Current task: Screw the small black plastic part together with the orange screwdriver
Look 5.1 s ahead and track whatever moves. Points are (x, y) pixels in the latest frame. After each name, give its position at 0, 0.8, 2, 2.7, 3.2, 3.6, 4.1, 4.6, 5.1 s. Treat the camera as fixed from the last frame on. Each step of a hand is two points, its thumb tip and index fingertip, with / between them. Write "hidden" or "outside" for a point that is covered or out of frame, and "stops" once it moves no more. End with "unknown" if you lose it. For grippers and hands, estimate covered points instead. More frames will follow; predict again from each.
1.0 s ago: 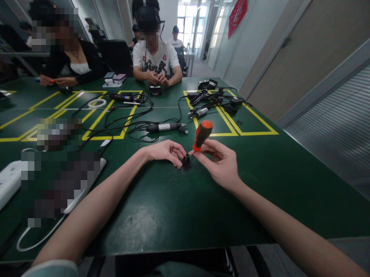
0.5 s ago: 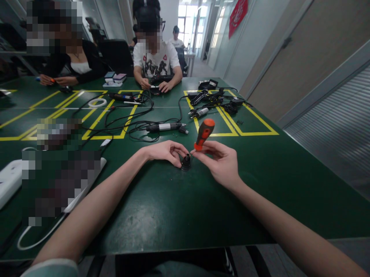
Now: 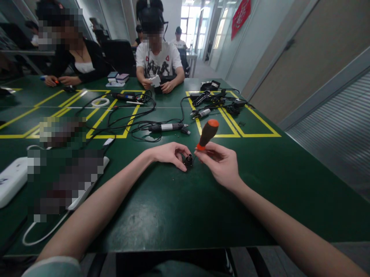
orange and black screwdriver: (205, 139) (212, 146) (206, 143) (208, 141) (210, 145) (203, 141) (208, 141) (209, 139) (208, 136)
right hand: (194, 154)/(194, 154) (193, 158)/(196, 157) (192, 158)/(197, 154) (194, 155)/(194, 153) (191, 159)/(195, 159) (192, 158)/(196, 154) (193, 157)/(196, 156) (195, 155)/(195, 155) (198, 155)/(199, 142)

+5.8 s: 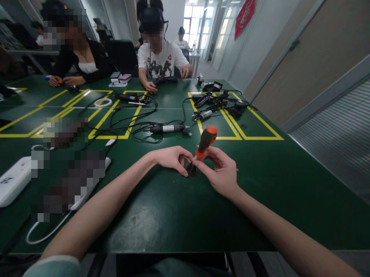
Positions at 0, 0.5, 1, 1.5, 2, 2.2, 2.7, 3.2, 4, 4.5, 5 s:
orange and black screwdriver: (204, 144) (202, 143) (195, 144) (189, 137) (190, 141) (190, 147) (188, 144) (184, 140) (191, 129) (185, 143) (184, 135)
small black plastic part: (191, 168) (191, 171) (192, 168) (188, 167) (187, 167) (188, 171) (186, 168) (186, 166) (186, 167) (183, 164) (183, 165)
left hand: (190, 179)/(190, 170) (201, 157)/(226, 115) (202, 146)/(216, 141) (195, 135)/(189, 133) (202, 141)/(201, 143) (197, 143)/(202, 147) (193, 140)/(200, 143) (192, 137)/(198, 138) (198, 137)/(207, 139) (191, 138)/(202, 139) (191, 135)/(200, 137)
right hand: (193, 161)/(195, 149) (194, 161)/(193, 156) (192, 176)/(185, 167) (185, 175)/(183, 165) (187, 173)/(182, 166) (187, 173)/(183, 167) (186, 173)/(182, 166) (186, 172)/(183, 165) (185, 173)/(182, 166) (183, 170)/(181, 164) (182, 171)/(179, 163)

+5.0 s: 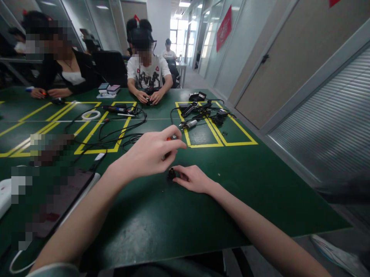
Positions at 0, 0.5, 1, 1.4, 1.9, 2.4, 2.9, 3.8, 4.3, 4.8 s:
orange and black screwdriver: (169, 149) (168, 154) (167, 150) (168, 154) (169, 153) (169, 154) (171, 157) (172, 152) (171, 155) (170, 155)
left hand: (175, 150)/(183, 150) (174, 150)/(184, 149) (174, 147)/(185, 143) (171, 151)/(184, 151) (171, 150)/(190, 143) (173, 149)/(188, 146) (175, 151)/(191, 147) (177, 150)/(188, 147) stops

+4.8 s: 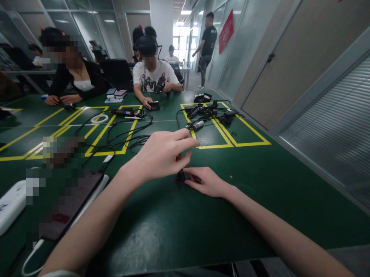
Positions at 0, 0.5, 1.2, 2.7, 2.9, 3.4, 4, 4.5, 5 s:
left hand: (187, 151)/(196, 147) (188, 151)/(197, 148) (185, 151)/(197, 149) (186, 150)/(196, 150) (188, 152)/(197, 150) (189, 149)/(195, 148) (187, 151)/(198, 147) (200, 142)/(195, 161) (191, 139)/(184, 149)

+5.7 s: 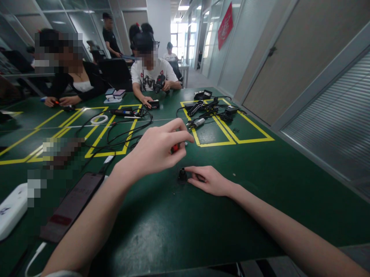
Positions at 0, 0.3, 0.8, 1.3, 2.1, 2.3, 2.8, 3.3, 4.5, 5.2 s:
orange and black screwdriver: (176, 148) (176, 151) (179, 154) (187, 159) (189, 150) (185, 160) (177, 151) stops
small black plastic part: (183, 175) (183, 175) (183, 178) (187, 182) (184, 180) (184, 182) (183, 176) stops
left hand: (181, 144)/(191, 145) (179, 149)/(192, 146) (184, 151)/(198, 147) (192, 153)/(206, 148) (193, 150)/(214, 138) (191, 155)/(203, 147) (191, 153)/(194, 149) (185, 135)/(188, 142) (184, 133)/(186, 147) (181, 133)/(187, 147)

